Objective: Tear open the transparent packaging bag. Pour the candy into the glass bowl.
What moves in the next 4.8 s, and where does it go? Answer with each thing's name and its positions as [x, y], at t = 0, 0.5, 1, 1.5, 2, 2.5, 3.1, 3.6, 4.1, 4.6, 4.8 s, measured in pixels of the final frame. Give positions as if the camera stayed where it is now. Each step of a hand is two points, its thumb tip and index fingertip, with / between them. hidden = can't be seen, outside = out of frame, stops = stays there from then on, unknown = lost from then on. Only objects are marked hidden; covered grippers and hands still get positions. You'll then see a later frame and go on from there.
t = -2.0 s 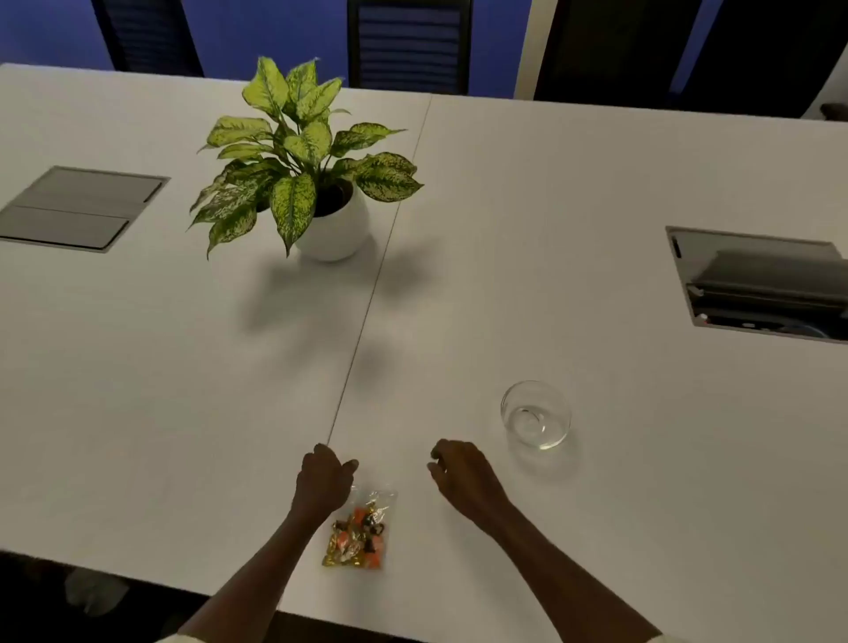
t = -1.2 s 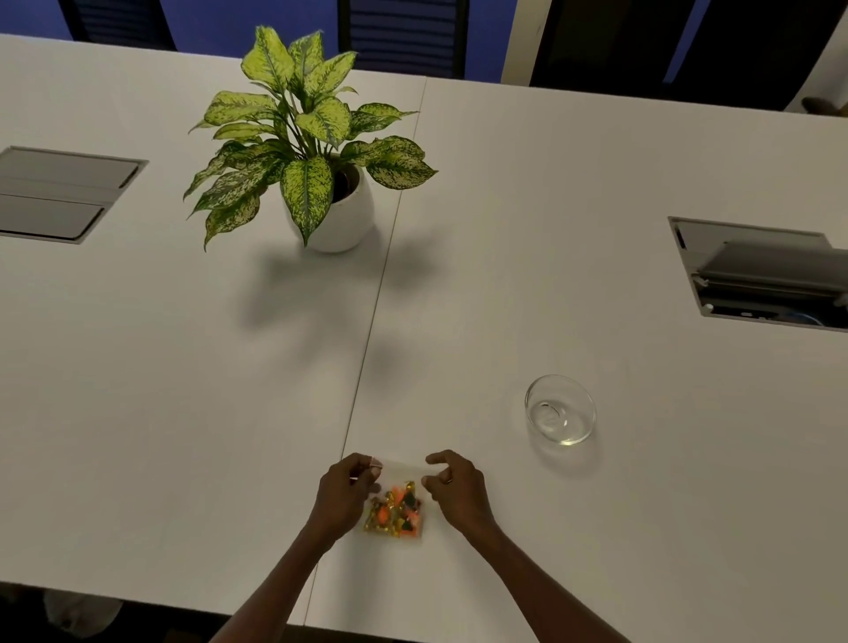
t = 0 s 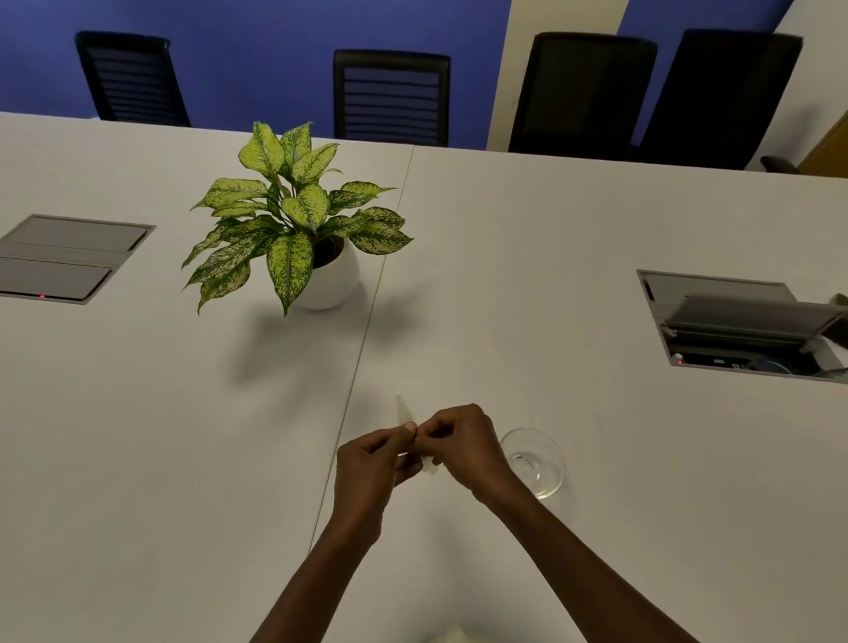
transparent plastic packaging bag: [415, 435] [432, 430] [445, 438] [465, 433] [476, 445] [488, 430] [482, 431] [498, 446] [509, 476] [522, 467] [526, 460]
bunch of gold and orange wrapped candies: hidden hidden [446, 450] [458, 442] [470, 433] [481, 426] [465, 449] [483, 464] [488, 486] [504, 471] [519, 463]
left hand: [410, 425]/[423, 427] [419, 421]/[438, 419] [435, 427]/[449, 426] [456, 424]/[467, 422] [459, 424]/[464, 428] [468, 418]/[468, 425] [468, 416]/[464, 423] [471, 413]/[470, 425] [489, 467]/[496, 473] [502, 464]/[501, 469] [498, 457]/[494, 459]
right hand: [416, 440]/[414, 442] [435, 426]/[431, 429] [453, 427]/[447, 439] [467, 428]/[461, 432] [480, 424]/[486, 433] [517, 412]/[524, 412] [515, 448]/[491, 396] [495, 459]/[498, 468] [530, 462]/[526, 469] [548, 459]/[538, 467] [547, 458]/[535, 466]

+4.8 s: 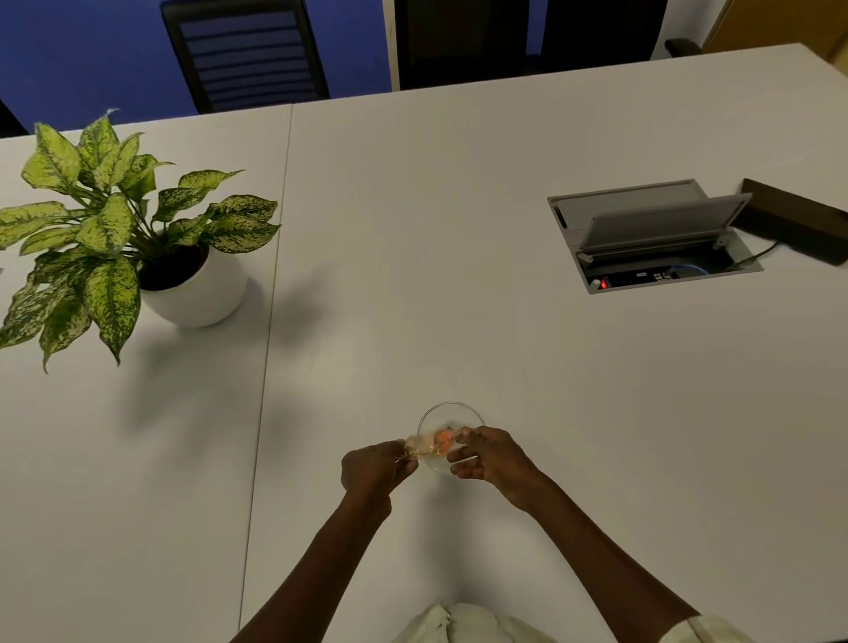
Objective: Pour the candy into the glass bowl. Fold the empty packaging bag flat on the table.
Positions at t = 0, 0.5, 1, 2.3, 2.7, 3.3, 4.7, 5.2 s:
transparent plastic packaging bag: [437, 443] [440, 432] [455, 446] [406, 453] [395, 475] [330, 563] [306, 603] [304, 604]
left hand: [407, 449]/[406, 450] [414, 430]/[412, 431] [423, 460]/[410, 443] [386, 408]/[395, 405] [376, 422]/[386, 421] [316, 524]/[315, 521] [296, 622]/[305, 561] [301, 599]/[299, 548]
right hand: [462, 433]/[452, 443] [465, 425]/[456, 438] [470, 422]/[465, 435] [426, 428]/[427, 429] [422, 436]/[421, 440] [378, 541]/[380, 532] [348, 611]/[341, 539] [353, 585]/[353, 519]

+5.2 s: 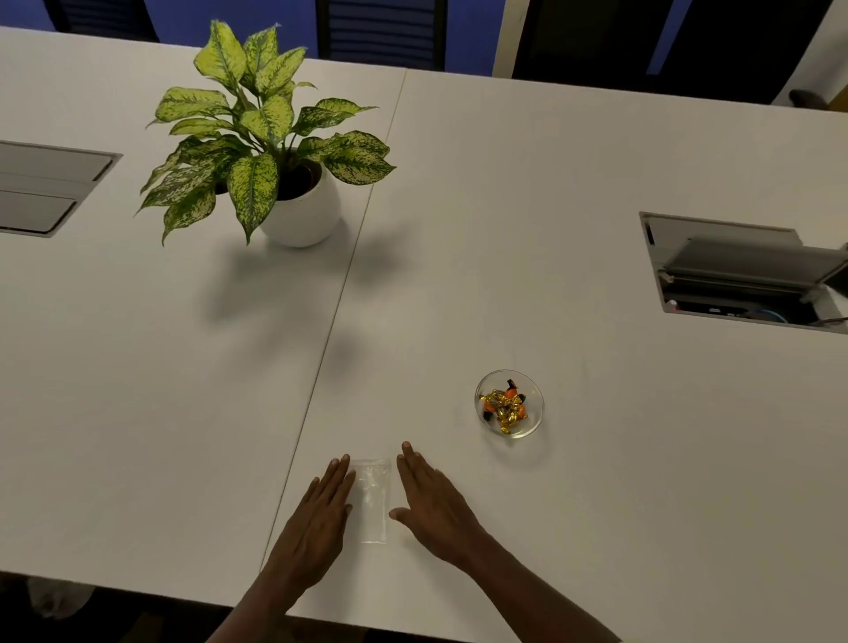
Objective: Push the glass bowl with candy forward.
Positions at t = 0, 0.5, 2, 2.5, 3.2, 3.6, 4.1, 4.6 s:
bunch of gold and orange wrapped candies: [504, 406] [504, 406] [498, 319] [493, 255] [488, 243] [486, 241] [487, 241] [491, 233]
small clear glass bowl: [509, 404] [509, 404] [501, 316] [496, 252] [489, 240] [489, 238] [488, 238] [492, 230]
left hand: [349, 501]/[350, 460] [456, 423]/[455, 411] [470, 315]/[472, 319] [468, 253]/[472, 259] [464, 240]/[469, 249] [464, 237]/[469, 246] [465, 236]/[468, 244] [466, 222]/[458, 230]
right hand: [392, 506]/[403, 449] [509, 442]/[509, 438] [530, 321]/[528, 324] [522, 255]/[521, 266] [512, 241]/[512, 252] [510, 242]/[511, 252] [508, 242]/[509, 252] [519, 234]/[523, 237]

